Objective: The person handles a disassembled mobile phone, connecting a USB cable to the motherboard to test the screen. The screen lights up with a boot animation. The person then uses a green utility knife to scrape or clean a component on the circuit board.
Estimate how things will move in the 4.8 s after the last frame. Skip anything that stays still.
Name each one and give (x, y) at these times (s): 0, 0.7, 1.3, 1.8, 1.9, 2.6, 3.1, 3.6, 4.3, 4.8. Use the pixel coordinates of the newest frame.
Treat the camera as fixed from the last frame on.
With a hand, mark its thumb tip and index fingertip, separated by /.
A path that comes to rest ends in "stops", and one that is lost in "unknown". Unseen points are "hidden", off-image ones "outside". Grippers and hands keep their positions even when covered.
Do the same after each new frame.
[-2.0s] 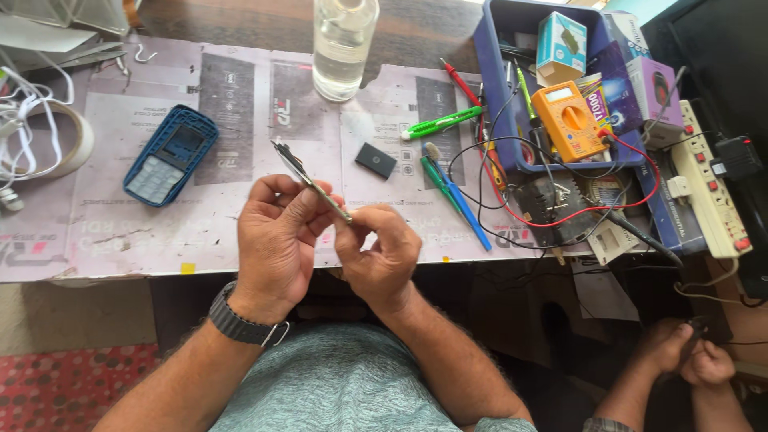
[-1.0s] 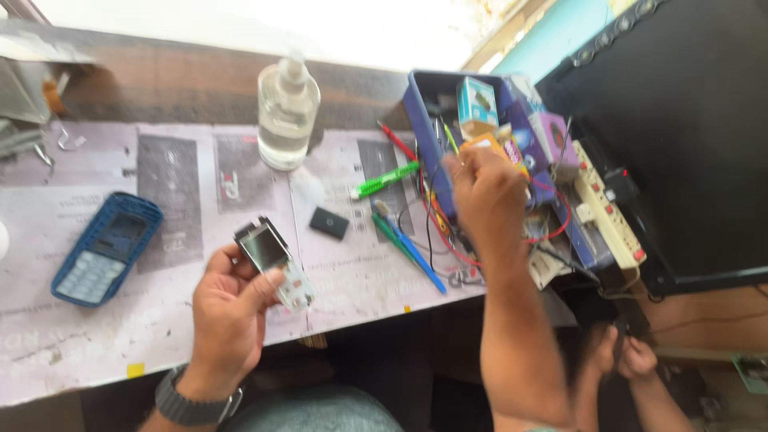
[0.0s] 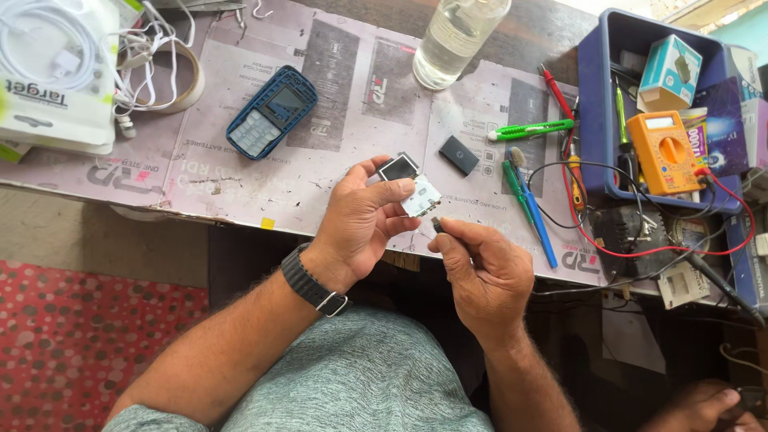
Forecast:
phone motherboard with screen: (409, 186) (409, 187) (405, 186) (403, 184) (402, 183) (402, 180) (405, 183) (418, 193) (406, 201) (379, 190)
black USB cable: (438, 226) (431, 228) (430, 231) (431, 232) (431, 233) (435, 230) (447, 216) (462, 199) (528, 275) (477, 204)
left hand: (404, 182)/(394, 158) (406, 186)/(392, 158) (405, 187)/(383, 150) (405, 186)/(380, 145) (404, 188)/(378, 141) (408, 186)/(375, 137) (407, 183)/(383, 144) (396, 168)/(398, 162) (381, 154)/(407, 163) (365, 150)/(377, 143)
right hand: (442, 240)/(445, 223) (437, 241)/(438, 224) (439, 243)/(440, 227) (440, 244)/(440, 227) (441, 243)/(441, 227) (445, 240)/(442, 224) (453, 226)/(457, 209) (438, 211)/(444, 200) (424, 228)/(426, 219) (468, 212)/(471, 183)

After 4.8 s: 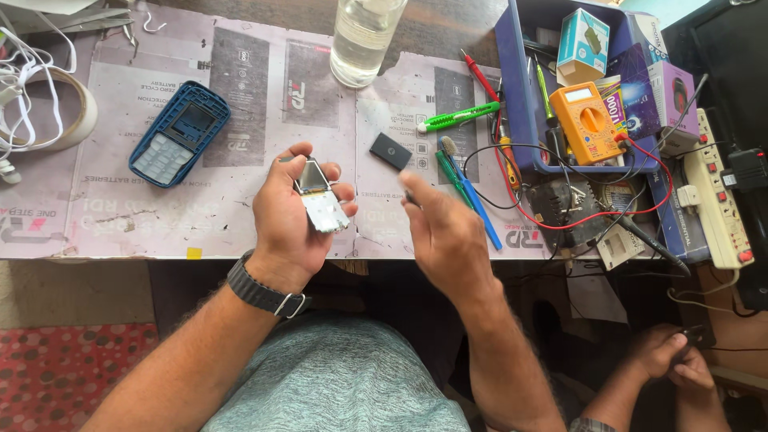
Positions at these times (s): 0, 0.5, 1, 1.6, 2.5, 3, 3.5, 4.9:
phone motherboard with screen: (318, 196) (318, 189) (313, 179) (306, 179) (322, 191) stops
black USB cable: (410, 198) (385, 186) stops
green utility knife: (460, 116) (460, 116) (438, 99) (399, 261) (390, 249) (389, 240) (384, 242) (378, 255)
left hand: (295, 157)/(309, 147) (294, 157)/(308, 148) (285, 150)/(305, 152) (274, 140)/(293, 148) (290, 147)/(309, 159) (292, 152)/(312, 161) (292, 152)/(313, 162) (300, 158)/(310, 165)
right hand: (408, 206)/(405, 177) (454, 193)/(457, 173) (457, 99)/(461, 100) (408, 264)/(404, 228) (362, 244)/(365, 225) (358, 227)/(363, 216) (355, 234)/(362, 218) (345, 236)/(350, 227)

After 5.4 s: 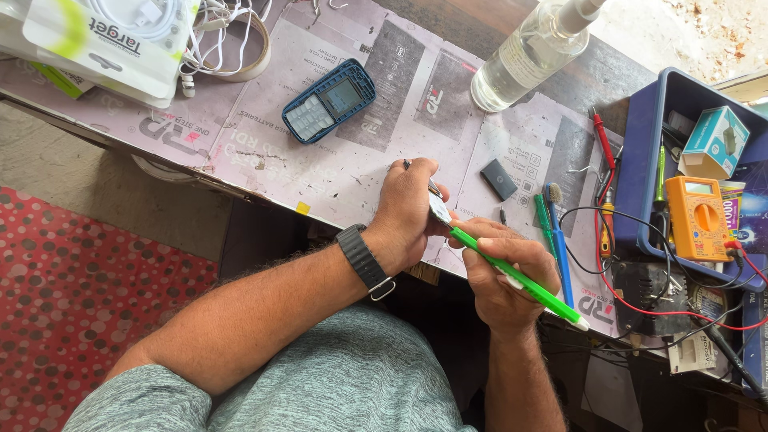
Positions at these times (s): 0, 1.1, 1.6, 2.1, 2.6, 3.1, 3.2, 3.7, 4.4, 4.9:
phone motherboard with screen: (438, 204) (436, 203) (436, 204) (435, 201) (431, 190) (428, 196) (423, 198) (397, 214) (385, 229) (360, 253)
green utility knife: (518, 277) (492, 294) (494, 295) (520, 280) (482, 258) (509, 255) (508, 255) (497, 267) (472, 288) (454, 292)
left hand: (430, 163)/(428, 171) (428, 163)/(428, 170) (427, 165)/(429, 170) (426, 157)/(421, 160) (425, 143)/(417, 155) (404, 206)/(394, 171) (408, 214)/(398, 174) (409, 228)/(412, 206) (401, 244)/(400, 215) (377, 267)/(376, 236)
right hand: (468, 247)/(485, 240) (446, 253)/(462, 251) (448, 253)/(463, 252) (477, 243)/(500, 233) (452, 221)/(481, 220) (471, 227)/(499, 214) (469, 228)/(494, 215) (456, 244)/(488, 228) (438, 264)/(468, 251) (416, 277)/(437, 259)

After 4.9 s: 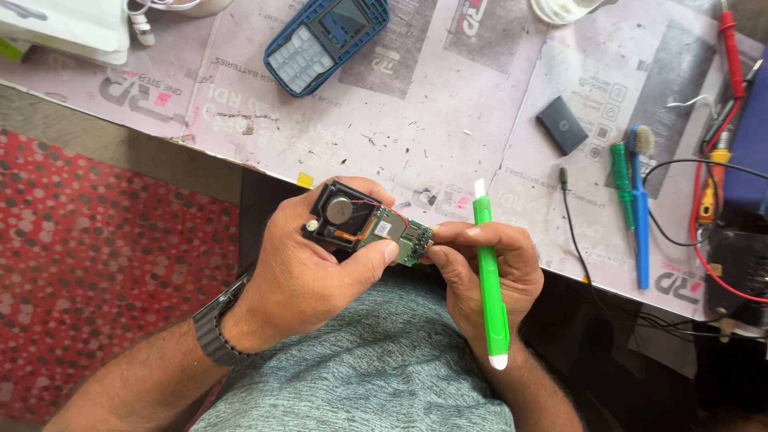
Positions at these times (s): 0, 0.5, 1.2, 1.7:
green utility knife: (490, 276) (467, 290) (474, 283) (476, 279)
right hand: (443, 253)/(471, 233) (423, 258)/(459, 251) (433, 255)/(467, 240) (436, 260)/(474, 236)

